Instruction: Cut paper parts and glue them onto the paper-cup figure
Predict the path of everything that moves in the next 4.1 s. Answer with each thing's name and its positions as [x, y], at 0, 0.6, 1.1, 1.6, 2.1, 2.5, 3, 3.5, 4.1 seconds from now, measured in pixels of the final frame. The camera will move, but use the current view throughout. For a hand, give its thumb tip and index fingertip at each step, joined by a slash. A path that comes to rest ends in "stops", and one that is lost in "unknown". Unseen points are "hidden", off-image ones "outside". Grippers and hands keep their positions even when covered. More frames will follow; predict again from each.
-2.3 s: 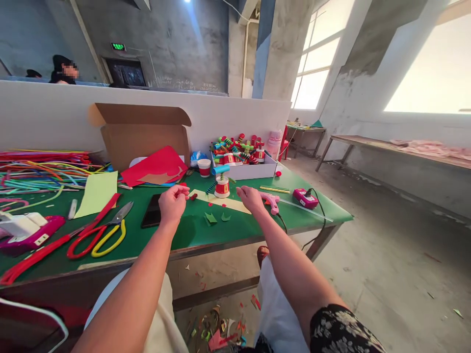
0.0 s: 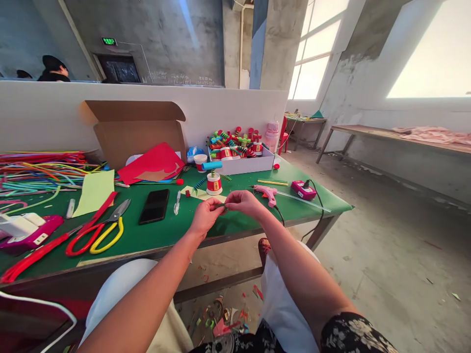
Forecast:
pink hot glue gun: [268, 193] [268, 193] [268, 193] [268, 193] [264, 181] [240, 181] [231, 186] stops
small curved green paper piece: [224, 206] [221, 201] [222, 203] [211, 198] [211, 199] [208, 196] [203, 194] [205, 195] [207, 196]
left hand: [230, 205]/[224, 204] [219, 202]/[218, 196] [215, 205]/[223, 205] [219, 198]/[215, 199] [218, 197]/[213, 197] [214, 194]/[208, 194] [210, 192]/[204, 194] [211, 194]/[206, 194] [212, 194]/[206, 195]
right hand: [223, 206]/[226, 204] [220, 201]/[225, 203] [221, 203]/[224, 205] [275, 186]/[277, 195] [261, 180]/[263, 187] [242, 178]/[240, 185] [231, 187]/[230, 197] [230, 189]/[232, 201] [229, 189]/[233, 201]

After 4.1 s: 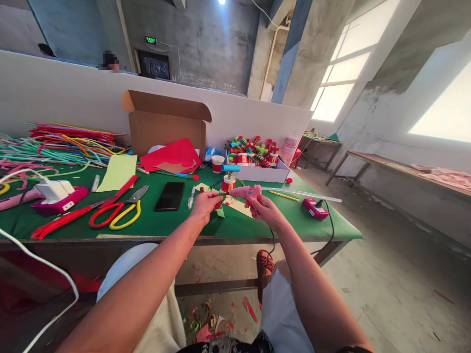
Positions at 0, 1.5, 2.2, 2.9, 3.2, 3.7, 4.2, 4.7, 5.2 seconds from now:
pink hot glue gun: [248, 194] [249, 193] [249, 193] [251, 194] [255, 192] [284, 196] [282, 204] [286, 208] [286, 208]
small curved green paper piece: [222, 197] [222, 196] [223, 196] [223, 197] [223, 198] [223, 197] [225, 198] [233, 192] [242, 190]
left hand: [228, 196]/[221, 196] [227, 196]/[221, 195] [227, 197]/[221, 195] [224, 197]/[220, 195] [224, 197]/[220, 195] [224, 196]/[219, 193] [223, 196]/[221, 194] [232, 192]/[230, 192] [239, 189]/[245, 183]
right hand: [248, 194]/[247, 206] [248, 194]/[249, 206] [248, 193]/[250, 206] [251, 194]/[248, 207] [256, 192]/[250, 204] [278, 197]/[280, 204] [280, 193]/[284, 202] [232, 190]/[234, 192] unknown

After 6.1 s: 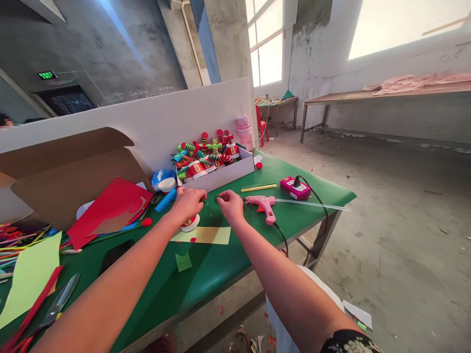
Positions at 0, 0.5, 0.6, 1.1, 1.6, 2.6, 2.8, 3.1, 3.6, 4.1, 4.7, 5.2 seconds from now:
left hand: [199, 202]/[205, 201] [208, 202]/[209, 202] [208, 202]/[209, 201] [208, 201]/[209, 201] [208, 201]/[210, 200] [203, 203]/[208, 194] [179, 216]/[187, 208] [176, 259]/[187, 253] [166, 266]/[179, 259] [165, 261]/[177, 255] [160, 257]/[172, 247] [167, 258]/[177, 250]
right hand: [219, 199]/[217, 197] [218, 200]/[214, 199] [219, 201]/[214, 199] [216, 201]/[212, 200] [215, 203]/[210, 201] [223, 191]/[215, 199] [228, 185]/[221, 194] [205, 222]/[205, 230] [173, 275]/[182, 288] [256, 178]/[258, 190] [273, 171]/[272, 180] [211, 210]/[217, 217]

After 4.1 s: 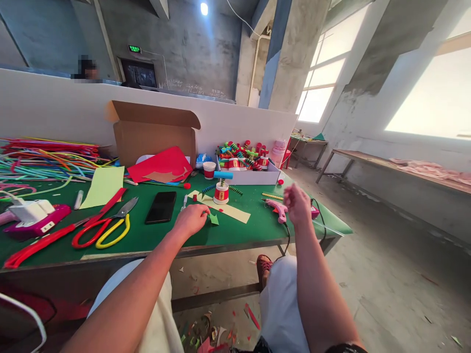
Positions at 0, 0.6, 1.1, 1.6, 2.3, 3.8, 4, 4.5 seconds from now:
left hand: [204, 213]/[209, 215] [202, 210]/[207, 209] [206, 212]/[210, 212] [206, 213]/[211, 213] [206, 213]/[211, 214] [196, 210]/[200, 211] stops
right hand: [292, 183]/[287, 192] [299, 186]/[295, 192] [238, 197]/[242, 204] [243, 193]/[240, 198] [246, 194]/[244, 190] [237, 199]/[237, 198] [238, 197]/[237, 196] [250, 195]/[246, 195]

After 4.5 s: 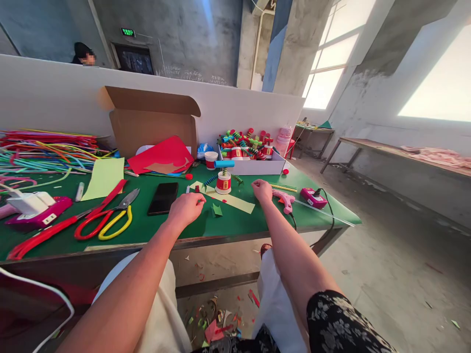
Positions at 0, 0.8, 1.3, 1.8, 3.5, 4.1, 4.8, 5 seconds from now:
red and white paper-cup figure with blue top: [224, 182] [224, 182] [224, 182] [224, 182] [224, 183] [234, 183] stops
left hand: [200, 202]/[204, 203] [201, 202]/[205, 204] [188, 193]/[185, 202] [197, 200]/[202, 200] [228, 182]/[221, 178] [237, 183]/[232, 177] [217, 180]/[218, 177] [218, 198]/[219, 202]
right hand: [254, 185]/[250, 185] [282, 169]/[279, 170] [222, 222]/[228, 227] [193, 297]/[187, 301] [251, 186]/[247, 189] [258, 184]/[254, 188] [254, 185]/[251, 189] [245, 192]/[242, 197]

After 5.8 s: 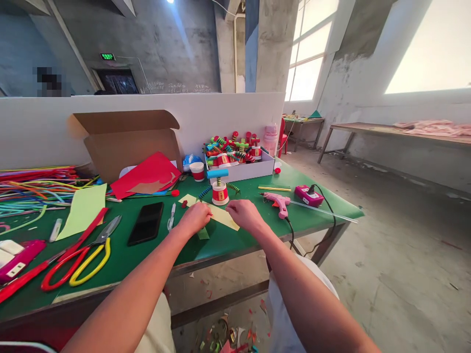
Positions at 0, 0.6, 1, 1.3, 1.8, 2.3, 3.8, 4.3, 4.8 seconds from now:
small red paper piece: [216, 211] [220, 206] [219, 207] [220, 207] [219, 205] [222, 200] [220, 210] hidden hidden
left hand: [210, 216]/[212, 220] [223, 203]/[221, 206] [221, 204]/[217, 204] [222, 207]/[220, 206] [215, 203]/[219, 205] [216, 202]/[220, 201] [220, 209]/[220, 209] [219, 214]/[225, 215] [214, 217]/[222, 214]
right hand: [229, 208]/[227, 214] [217, 207]/[222, 205] [219, 203]/[222, 204] [219, 202]/[223, 205] [218, 203]/[218, 205] [226, 202]/[222, 202] [221, 208]/[223, 212] [221, 209]/[225, 214] [261, 193]/[263, 200]

